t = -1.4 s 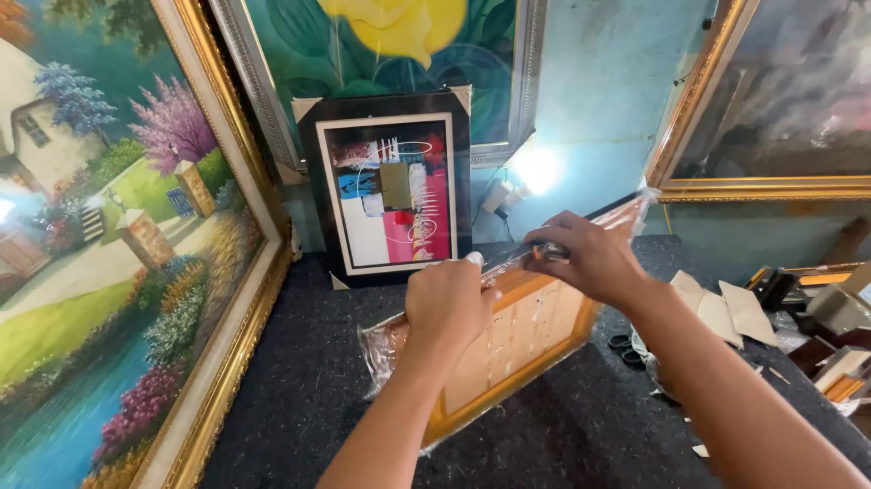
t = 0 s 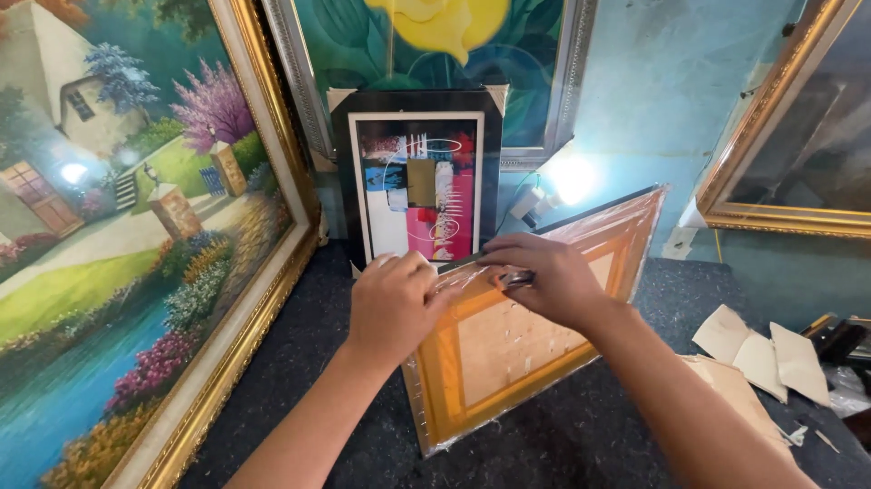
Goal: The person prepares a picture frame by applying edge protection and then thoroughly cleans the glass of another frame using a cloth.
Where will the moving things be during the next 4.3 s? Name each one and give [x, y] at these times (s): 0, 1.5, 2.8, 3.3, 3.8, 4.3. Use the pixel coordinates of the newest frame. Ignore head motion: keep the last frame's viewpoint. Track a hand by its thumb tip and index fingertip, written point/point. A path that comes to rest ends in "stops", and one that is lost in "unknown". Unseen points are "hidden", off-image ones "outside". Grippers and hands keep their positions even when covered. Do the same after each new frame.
plastic-wrapped wooden picture frame: [524, 326] [503, 312] [525, 319] stops
small metal and orange stapler: [516, 278] [478, 287] [505, 332] [526, 349] [488, 261] [472, 284]
left hand: [460, 290]/[427, 296] [441, 275]/[447, 276] [449, 278]/[431, 272] [450, 280]/[432, 269] [446, 284]/[431, 269] [451, 290]/[431, 274]
right hand: [503, 284]/[481, 263] [456, 272]/[448, 266] [498, 291]/[486, 273] [503, 278]/[512, 305] [499, 272]/[487, 255] [487, 278]/[476, 272]

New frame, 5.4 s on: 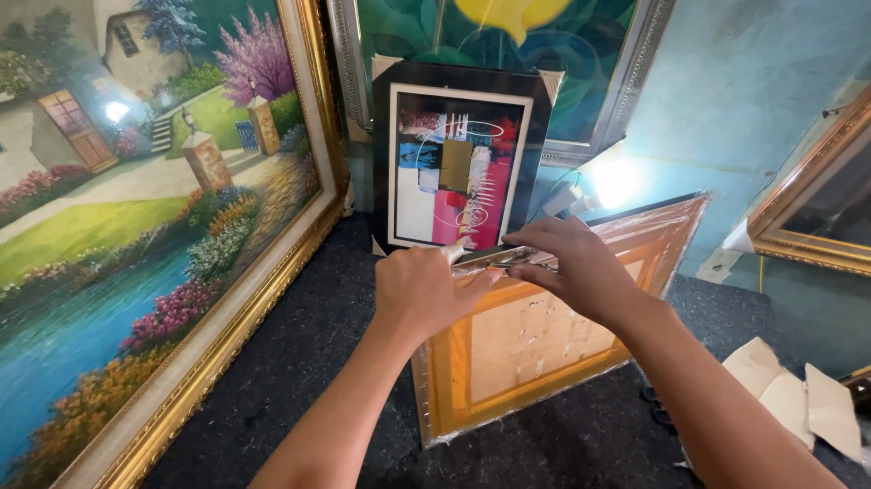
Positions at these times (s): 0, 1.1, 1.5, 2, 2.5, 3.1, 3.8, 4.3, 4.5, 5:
plastic-wrapped wooden picture frame: [547, 321] [557, 328] [560, 332] [558, 333] [556, 335] [556, 340] [544, 325] [552, 334] [563, 339] [583, 369]
small metal and orange stapler: [517, 262] [574, 269] [539, 248] [530, 251] [530, 260] [494, 304] [482, 300] [498, 304] [533, 282] [526, 370]
left hand: [492, 279]/[456, 264] [498, 306]/[465, 264] [447, 318]/[459, 267] [436, 310]/[434, 304] [440, 299]/[423, 318] [456, 315]/[455, 279] [463, 299]/[442, 311] [458, 303]/[443, 318] [461, 306]/[430, 293] [466, 325]/[468, 314]
right hand: [515, 269]/[507, 240] [560, 273]/[554, 257] [535, 266]/[538, 258] [521, 269]/[530, 265] [525, 275]/[531, 265] [474, 308]/[479, 277] [478, 293]/[470, 284] [469, 305]/[494, 303] [515, 303]/[514, 282] [540, 316]/[506, 325]

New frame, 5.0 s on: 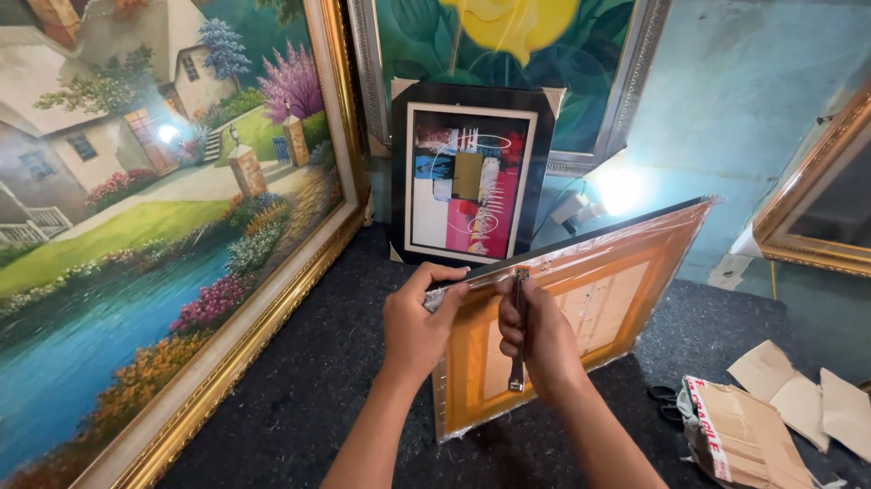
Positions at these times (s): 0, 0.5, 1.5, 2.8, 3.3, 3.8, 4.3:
plastic-wrapped wooden picture frame: [563, 321] [571, 324] [555, 322] [551, 320] [553, 319] [548, 315] [546, 315]
small metal and orange stapler: [519, 330] [518, 342] [482, 284] [486, 288] [489, 289] [495, 279] [494, 275]
left hand: [464, 285]/[467, 276] [465, 283]/[469, 269] [461, 278]/[460, 262] [463, 281]/[461, 267] [487, 294]/[463, 265] [481, 287]/[458, 265] [476, 282]/[456, 265]
right hand: [530, 283]/[501, 292] [524, 285]/[508, 298] [489, 285]/[477, 270] [490, 287]/[483, 279] [489, 288]/[483, 280] [491, 291]/[488, 255] [489, 290]/[487, 252]

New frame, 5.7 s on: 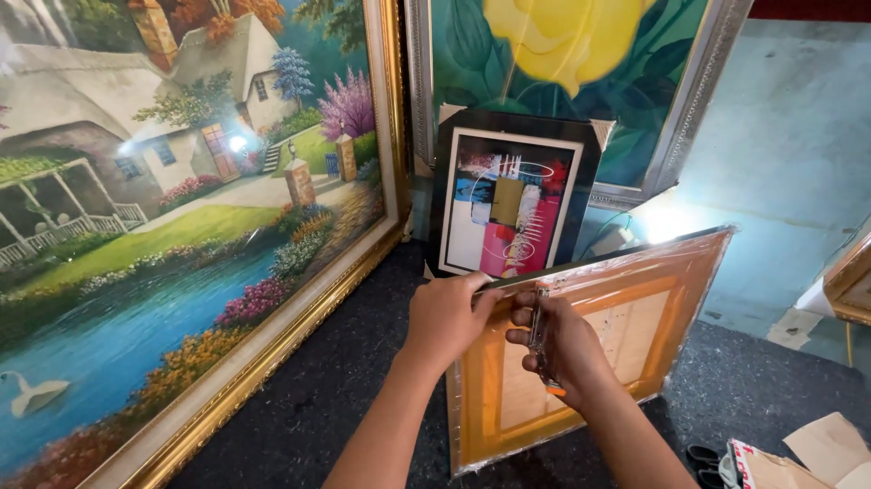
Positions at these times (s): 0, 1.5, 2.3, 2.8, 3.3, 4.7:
plastic-wrapped wooden picture frame: [582, 346] [593, 350] [596, 348] [596, 348] [594, 353] [561, 338]
small metal and orange stapler: [542, 342] [520, 305] [525, 303] [527, 301] [570, 284] [516, 274]
left hand: [500, 289]/[492, 294] [506, 303]/[496, 299] [518, 308]/[501, 295] [519, 322]/[497, 293] [516, 329]/[493, 307] [442, 303]/[440, 284]
right hand: [542, 297]/[520, 302] [534, 303]/[525, 298] [537, 304]/[533, 301] [539, 310]/[532, 295] [545, 283]/[547, 268] [498, 288]/[497, 265]

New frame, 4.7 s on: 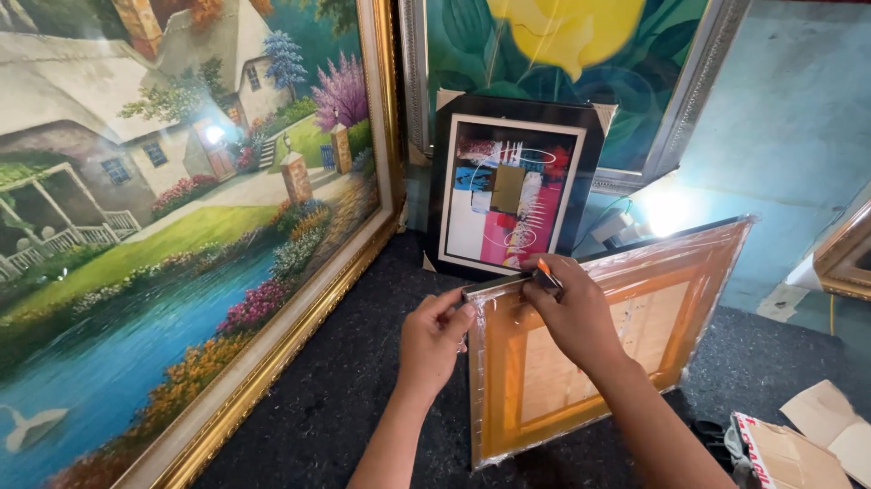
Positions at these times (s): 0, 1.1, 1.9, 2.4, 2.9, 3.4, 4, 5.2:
small metal and orange stapler: [546, 276] [506, 307] [503, 325] [513, 318] [513, 315] [508, 312] [511, 366] [555, 374]
left hand: [473, 310]/[467, 289] [473, 316]/[468, 294] [478, 320]/[476, 297] [497, 331]/[490, 312] [498, 327]/[490, 319] [498, 326]/[470, 274] [499, 308]/[524, 295] [507, 327]/[514, 303]
right hand: [528, 290]/[525, 267] [509, 310]/[495, 290] [502, 332]/[489, 311] [505, 327]/[499, 291] [505, 325]/[501, 292] [504, 318]/[501, 297] [472, 384]/[490, 340] [515, 329]/[506, 345]

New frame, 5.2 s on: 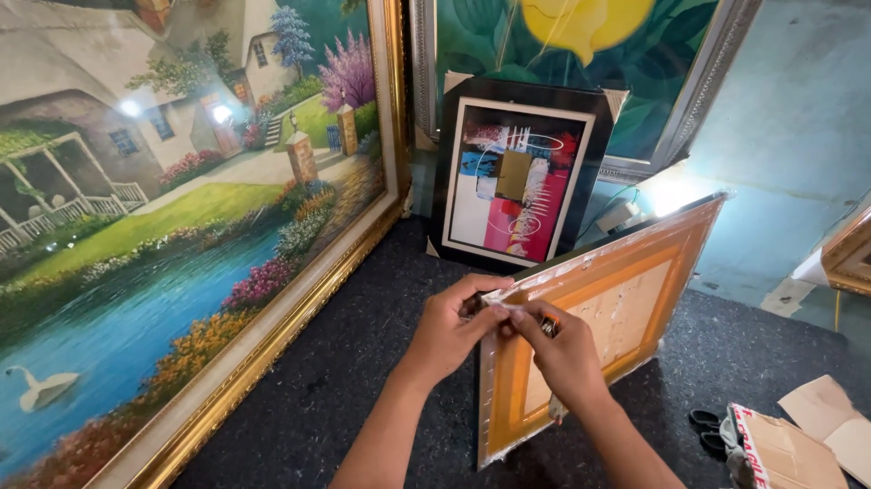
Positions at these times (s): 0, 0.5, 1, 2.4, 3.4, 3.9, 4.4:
small metal and orange stapler: [551, 356] [555, 319] [562, 362] [537, 296] [547, 296] [547, 295] [571, 299]
left hand: [505, 307]/[513, 284] [509, 295]/[519, 273] [502, 287]/[508, 269] [513, 285]/[510, 266] [529, 301]/[512, 278] [530, 301]/[513, 278] [498, 283]/[500, 277]
right hand: [513, 310]/[505, 326] [520, 293]/[522, 325] [575, 289]/[589, 279] [549, 304]/[533, 271] [534, 309]/[539, 260] [531, 311]/[538, 263] [571, 310]/[572, 286]

